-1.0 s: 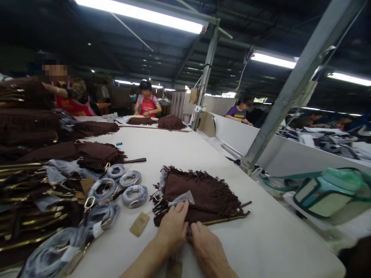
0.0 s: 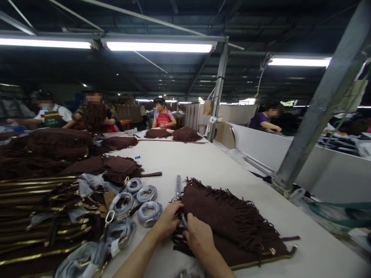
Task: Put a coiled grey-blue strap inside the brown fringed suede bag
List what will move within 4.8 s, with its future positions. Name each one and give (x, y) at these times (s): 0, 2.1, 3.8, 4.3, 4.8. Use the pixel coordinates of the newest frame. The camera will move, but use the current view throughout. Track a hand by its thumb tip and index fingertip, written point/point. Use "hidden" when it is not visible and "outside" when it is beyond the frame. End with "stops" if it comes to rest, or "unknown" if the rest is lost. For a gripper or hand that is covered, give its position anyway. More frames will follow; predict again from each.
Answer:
coiled grey-blue strap: (150, 213) (150, 213) (150, 213) (153, 218) (154, 235)
right hand: (186, 229)/(186, 223) outside unknown

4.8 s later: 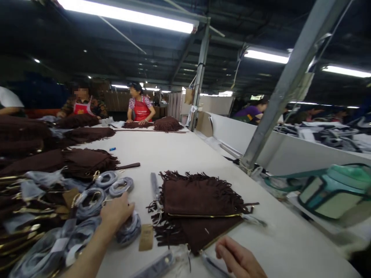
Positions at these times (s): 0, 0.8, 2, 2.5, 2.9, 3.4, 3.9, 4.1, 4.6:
brown fringed suede bag: (200, 207) (198, 207) (201, 206) (202, 205) (204, 207) (200, 208) (197, 199) (196, 198) (203, 203)
coiled grey-blue strap: (128, 228) (123, 227) (123, 227) (123, 227) (123, 227) (123, 227) (128, 232) (132, 231) (137, 246)
left hand: (130, 201)/(126, 200) (179, 190)/(178, 195) (160, 190)/(163, 196) (159, 192)/(165, 186) (159, 203)/(165, 204) (160, 196)/(162, 199) (128, 207)/(131, 205) (131, 205)/(137, 195) (152, 198)/(158, 189)

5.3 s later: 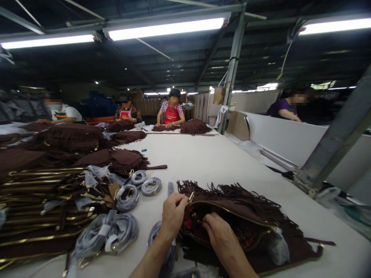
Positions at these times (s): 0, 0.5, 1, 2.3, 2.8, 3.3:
brown fringed suede bag: (241, 228) (238, 215) (240, 222) (237, 231) (234, 230) (235, 225)
coiled grey-blue strap: (159, 244) (158, 239) (158, 243) (158, 256) (176, 253) hidden
left hand: (186, 198)/(189, 205) (198, 208)/(197, 207) (198, 210)/(196, 214) (164, 209)/(169, 205) (176, 217)/(178, 212) (188, 215)/(198, 215)
right hand: (205, 222)/(200, 226) (204, 218)/(203, 224) (208, 212)/(206, 213) (177, 252)/(172, 244) outside/(176, 269) unknown

